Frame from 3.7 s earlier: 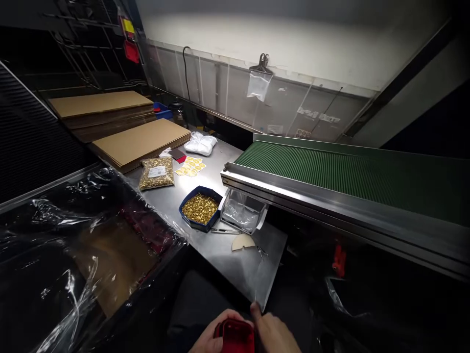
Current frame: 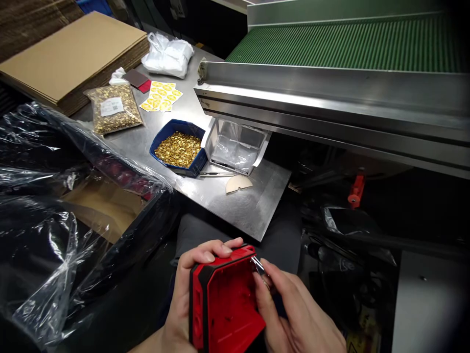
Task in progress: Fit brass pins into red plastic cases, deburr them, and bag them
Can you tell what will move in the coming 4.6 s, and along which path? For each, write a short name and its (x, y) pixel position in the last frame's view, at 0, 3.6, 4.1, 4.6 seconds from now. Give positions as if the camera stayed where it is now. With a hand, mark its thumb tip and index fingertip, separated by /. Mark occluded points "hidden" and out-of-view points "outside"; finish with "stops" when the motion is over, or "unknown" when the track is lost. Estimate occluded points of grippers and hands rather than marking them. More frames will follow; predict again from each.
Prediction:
red and black plastic case: (225, 300) (240, 317) (238, 309) (238, 317)
metal nail clippers: (259, 268) hidden hidden (237, 323)
left hand: (225, 333)/(210, 267) outside/(241, 270) outside/(252, 277) outside/(254, 281)

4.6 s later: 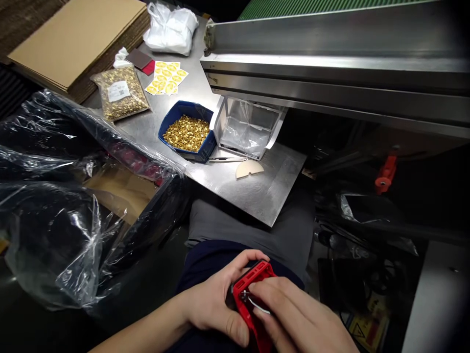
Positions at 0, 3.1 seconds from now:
red and black plastic case: (252, 294) (251, 320)
left hand: outside/(267, 263) outside/(279, 286)

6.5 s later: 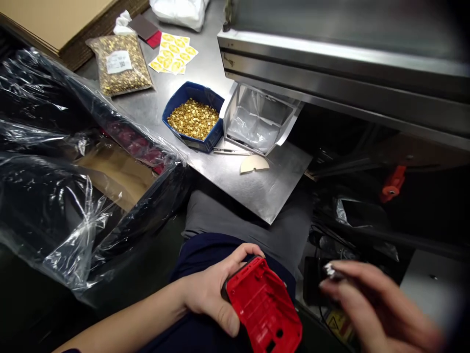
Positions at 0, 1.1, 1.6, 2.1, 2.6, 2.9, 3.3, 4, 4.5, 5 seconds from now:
red and black plastic case: (262, 307) (246, 221) (198, 223) (201, 256) (213, 262) (213, 265) stops
metal nail clippers: (333, 272) (271, 186) stops
beige half-round deburring pad: (254, 164) (254, 164) (243, 165) (264, 230) (255, 288) (243, 281) (236, 288) (229, 279) (231, 287) (237, 282)
left hand: outside/(263, 261) (248, 250)/(232, 186) (167, 212)/(206, 193) (186, 219)/(222, 220) (202, 225)/(233, 234) (203, 226)/(233, 234) (206, 230)/(231, 239) (209, 231)/(231, 240) stops
right hand: (328, 275)/(327, 263) (265, 223)/(253, 212) (255, 164)/(242, 152) (254, 227)/(252, 221) (250, 298)/(243, 278) (244, 288)/(237, 285) (235, 287)/(239, 293) (234, 287)/(236, 289) (232, 290)/(234, 294) (234, 285)/(234, 290)

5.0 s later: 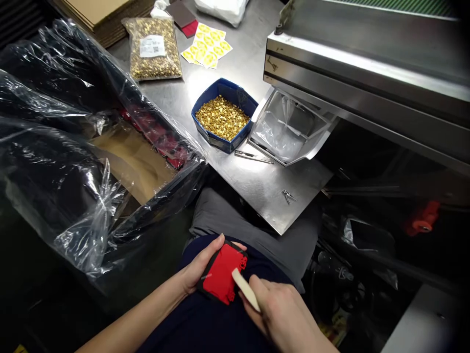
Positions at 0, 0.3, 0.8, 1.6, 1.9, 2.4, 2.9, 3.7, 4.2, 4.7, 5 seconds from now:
red and black plastic case: (222, 272) (222, 271) (222, 270) (222, 272) (222, 272) (220, 272) (219, 271) (220, 271) (217, 264) (222, 242) (250, 252)
beige half-round deburring pad: (246, 289) (245, 292) (237, 278) (246, 293) (239, 292) (244, 289) (235, 276) (235, 286) (246, 259) (273, 176) (273, 176)
left hand: (224, 233)/(242, 245) (225, 233)/(242, 246) (225, 233)/(244, 247) (224, 234)/(244, 247) (224, 234)/(244, 249) (220, 233)/(241, 246) (220, 233)/(241, 246) (220, 233)/(241, 245) (218, 227)/(241, 240) (214, 212)/(240, 216) (238, 230)/(261, 220)
right hand: (244, 293)/(244, 299) (243, 294)/(244, 301) (241, 294)/(243, 296) (244, 296)/(246, 302) (240, 293)/(242, 299) (240, 289)/(241, 296) (240, 288)/(242, 290) (238, 295)/(243, 299) (243, 260)/(243, 268) (286, 190)/(286, 181) (275, 266)/(267, 236)

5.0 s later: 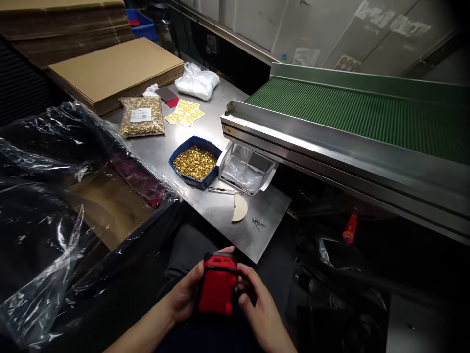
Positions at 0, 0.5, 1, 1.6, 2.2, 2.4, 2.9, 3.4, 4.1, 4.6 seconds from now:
red and black plastic case: (218, 284) (232, 277) (214, 284) (227, 265) (233, 258) (228, 262) (224, 263) (225, 264) (222, 262) (224, 260)
left hand: (203, 262)/(230, 251) (216, 292)/(238, 251) (209, 244)/(235, 259) (220, 246)/(237, 253) (216, 246)/(235, 248) (213, 250)/(234, 250) (207, 257)/(228, 251) (207, 259)/(229, 253) (206, 256)/(225, 250) (205, 251)/(225, 248)
right hand: (240, 295)/(237, 266) (235, 295)/(241, 257) (225, 285)/(227, 266) (249, 271)/(248, 259) (247, 276)/(243, 258) (242, 299)/(237, 273) (245, 300)/(235, 274) (241, 301)/(235, 279) (249, 296)/(232, 273) (241, 296)/(232, 268)

